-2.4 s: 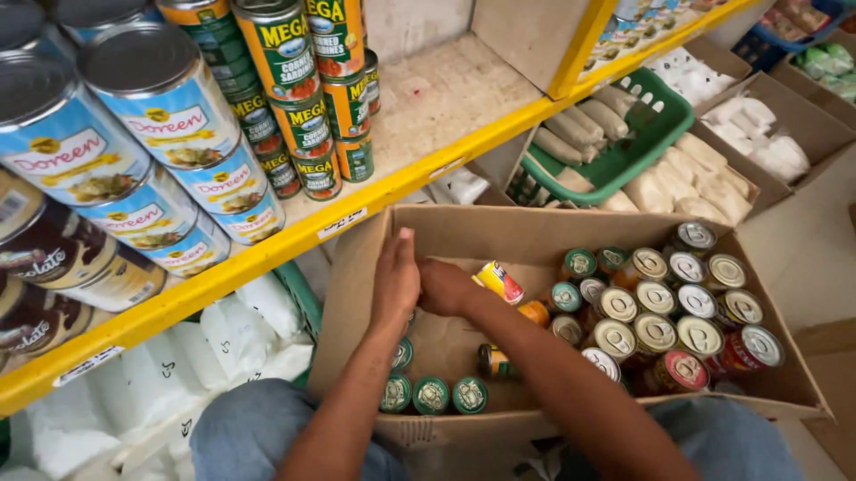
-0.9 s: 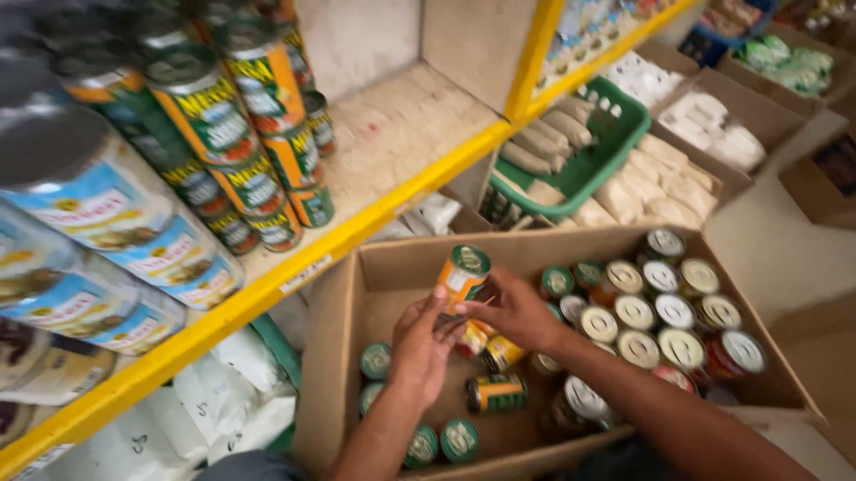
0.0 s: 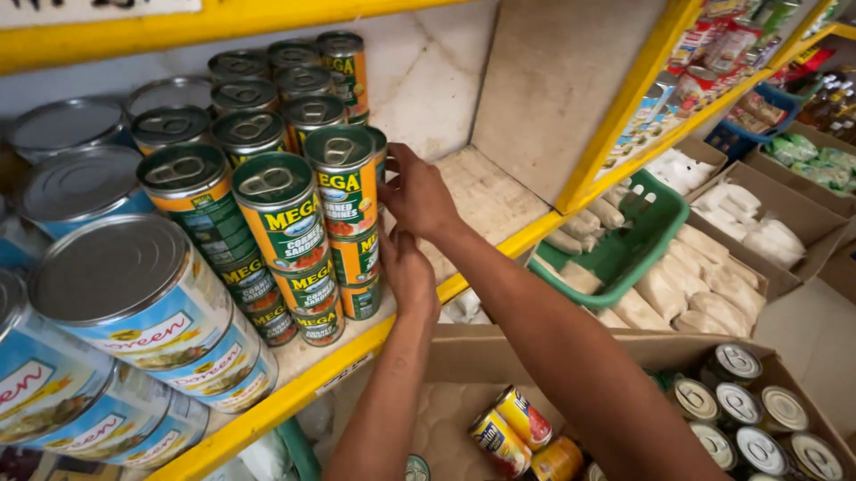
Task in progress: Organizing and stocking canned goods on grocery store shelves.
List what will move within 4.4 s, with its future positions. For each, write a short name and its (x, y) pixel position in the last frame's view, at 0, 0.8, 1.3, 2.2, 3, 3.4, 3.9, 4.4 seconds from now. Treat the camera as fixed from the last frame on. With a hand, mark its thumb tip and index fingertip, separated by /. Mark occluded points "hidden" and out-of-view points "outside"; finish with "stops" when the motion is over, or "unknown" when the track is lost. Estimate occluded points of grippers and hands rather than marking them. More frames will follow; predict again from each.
green and orange Mega sardine can: (376, 152) (380, 177) hidden hidden hidden hidden hidden hidden
green and orange Mega sardine can: (421, 458) (421, 458) (464, 436) (547, 395) (479, 208) (370, 98) (364, 101) (364, 101)
left hand: (404, 225)/(382, 206) (427, 341)/(432, 339) (450, 393)/(444, 377) (522, 406)/(531, 409) (452, 255)/(452, 244) (394, 186)/(372, 171) (402, 193)/(378, 172) (463, 279)/(471, 271)
right hand: (378, 186)/(382, 145) (447, 350)/(444, 345) outside/(424, 448) (557, 412)/(557, 370) (469, 249)/(483, 211) (368, 136)/(386, 107) (377, 155)/(380, 127) (477, 296)/(471, 282)

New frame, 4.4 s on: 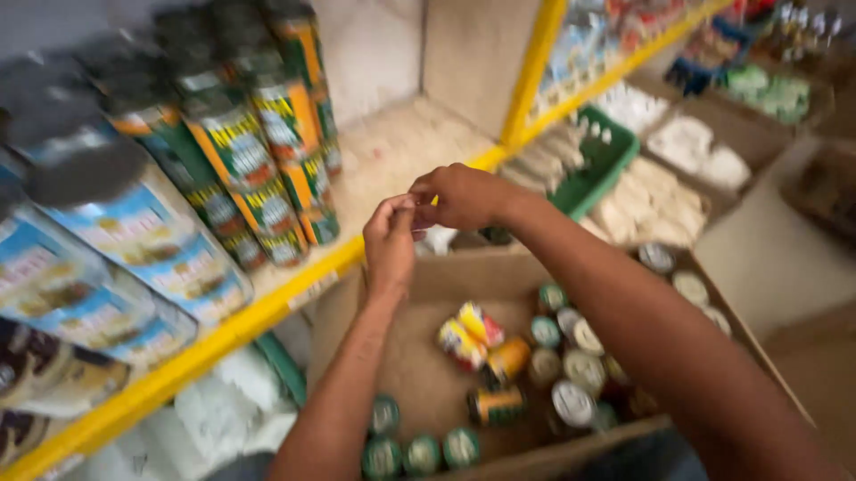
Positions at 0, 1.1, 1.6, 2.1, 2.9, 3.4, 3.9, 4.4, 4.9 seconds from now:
green and orange Mega sardine can: (498, 405) (478, 307) (463, 283) (401, 173) (337, 184) (338, 168) stops
green and orange Mega sardine can: (461, 448) (461, 448) (461, 448) (461, 448) (461, 448) (461, 448) (456, 424) (483, 285) (464, 266)
left hand: (406, 204)/(414, 198) (448, 309)/(458, 323) (433, 284)/(450, 292) (379, 217)/(385, 203) (352, 200)/(348, 187) (421, 267)/(425, 267) (438, 317)/(433, 318) (453, 291)/(468, 301) (439, 276)/(451, 285)
right hand: (416, 216)/(413, 207) (487, 331)/(476, 284) (474, 314)/(479, 253) (398, 196)/(410, 168) (347, 206)/(344, 182) (433, 320)/(423, 295) (468, 420)/(437, 407) (480, 304)/(478, 270) (466, 282)/(465, 247)

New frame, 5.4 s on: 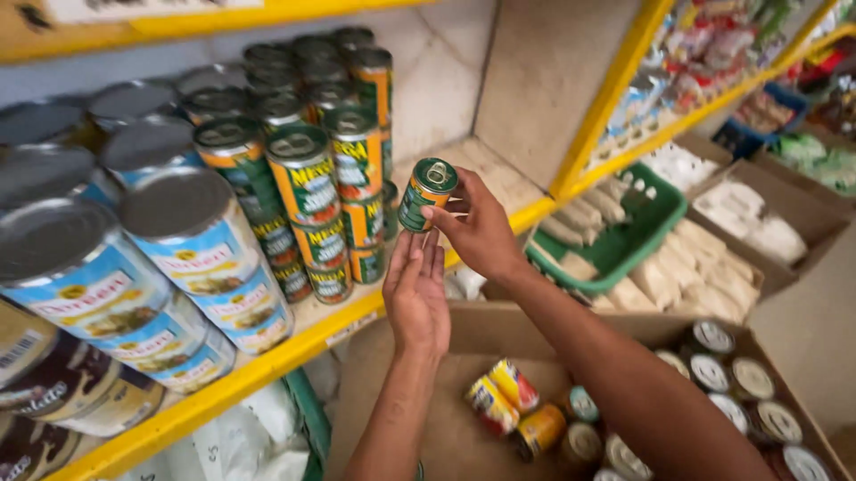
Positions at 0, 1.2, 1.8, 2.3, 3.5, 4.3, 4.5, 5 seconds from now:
green and orange Mega sardine can: (427, 194) (393, 184) (388, 193) (388, 193) (388, 193) (388, 193) hidden hidden
green and orange Mega sardine can: outside outside outside outside (497, 353) (456, 171) (404, 121) (377, 103)
left hand: (416, 253)/(408, 226) (406, 241)/(393, 219) (420, 321)/(449, 319) (476, 411)/(467, 405) (476, 339)/(489, 362) (420, 230)/(428, 202) (406, 197)/(397, 162) (413, 194)/(390, 172)
right hand: (426, 212)/(439, 172) (395, 208)/(405, 190) (452, 352)/(445, 335) outside (528, 376)/(520, 343) (441, 199)/(459, 163) (397, 145)/(409, 111) (381, 139)/(379, 112)

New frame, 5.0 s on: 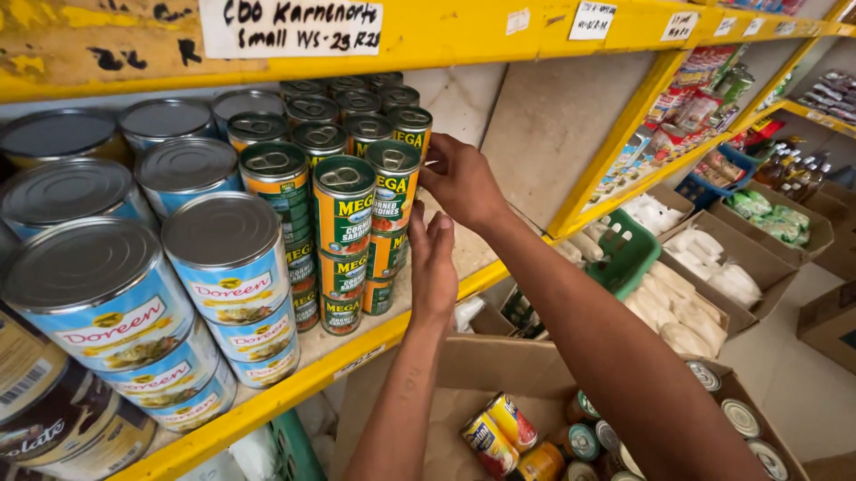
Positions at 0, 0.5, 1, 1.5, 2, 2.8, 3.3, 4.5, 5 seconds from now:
green and orange Mega sardine can: outside outside outside outside (532, 401) (525, 369) (454, 258) (421, 262) (421, 262)
dark can with silver lid: hidden hidden hidden hidden (548, 447) (548, 447) (548, 447) (548, 447) (548, 429)
left hand: (442, 222)/(415, 199) (454, 272)/(430, 237) (462, 380)/(461, 388) (473, 379)/(467, 389) (507, 391)/(519, 405) (499, 372)/(490, 378) (437, 307)/(435, 285) (480, 335)/(486, 332) (502, 431)/(506, 427)
right hand: (415, 168)/(412, 143) (442, 246)/(445, 224) outside/(461, 469) outside/(447, 468) (547, 415)/(536, 365) (519, 385)/(524, 361) (447, 276)/(462, 239) (512, 413)/(541, 396) (564, 453)/(541, 406)

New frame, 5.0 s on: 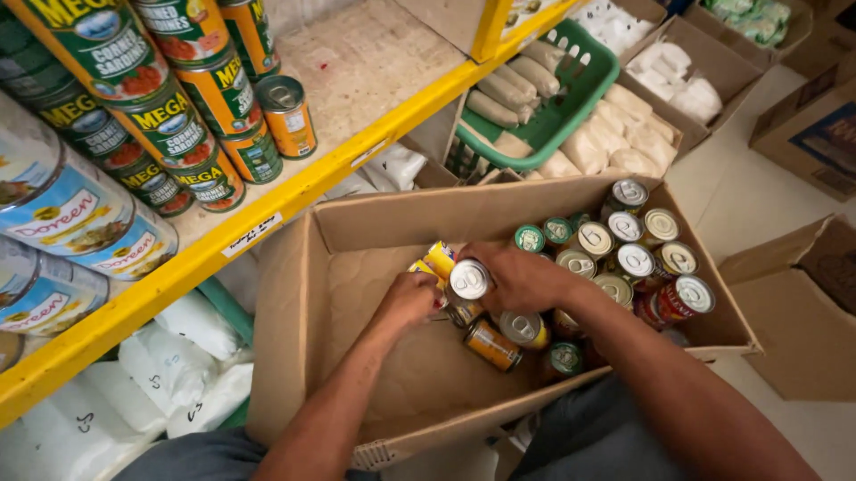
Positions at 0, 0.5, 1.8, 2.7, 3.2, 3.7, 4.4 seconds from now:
green and orange Mega sardine can: hidden hidden (454, 223) (276, 53) (284, 61) stops
green and orange Mega sardine can: (530, 239) (530, 239) (530, 239) (530, 239) (530, 239) (506, 239) (471, 238)
dark can with silver lid: (468, 285) (489, 256) hidden (487, 249) stops
left hand: (436, 292)/(442, 287) (427, 266)/(434, 262) (422, 221)/(446, 233) (300, 139)/(281, 116) (377, 167)/(369, 148) (467, 257)/(468, 258) (445, 234)/(468, 256)
right hand: (482, 304)/(462, 264) (483, 249)/(488, 210) (464, 238)/(465, 198) (269, 73)/(277, 12) (457, 165)/(470, 165) (519, 239)/(529, 237) (480, 260)/(477, 207)

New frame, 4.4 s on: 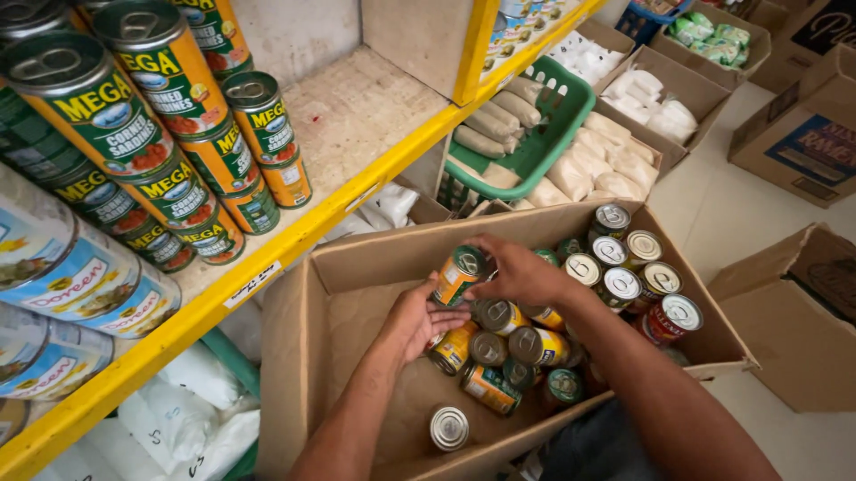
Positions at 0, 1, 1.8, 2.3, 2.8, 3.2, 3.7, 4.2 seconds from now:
green and orange Mega sardine can: (457, 277) (328, 86) (236, 49) stops
green and orange Mega sardine can: (544, 259) (544, 259) (544, 259) (544, 259) (514, 249) (489, 241) (440, 179) (280, 93)
left hand: (432, 273)/(457, 292) (275, 187)/(304, 146) (264, 179)/(280, 136) (455, 257)/(458, 250) (455, 266)/(460, 269) (466, 258)/(474, 264) (422, 214)/(429, 214) (306, 117)/(289, 111)
right hand: (467, 299)/(460, 247) (321, 119)/(328, 59) (299, 127)/(304, 73) (526, 235)/(536, 234) (532, 266)/(538, 254) (503, 255)/(496, 218) (437, 205)/(440, 160) (284, 120)/(292, 86)

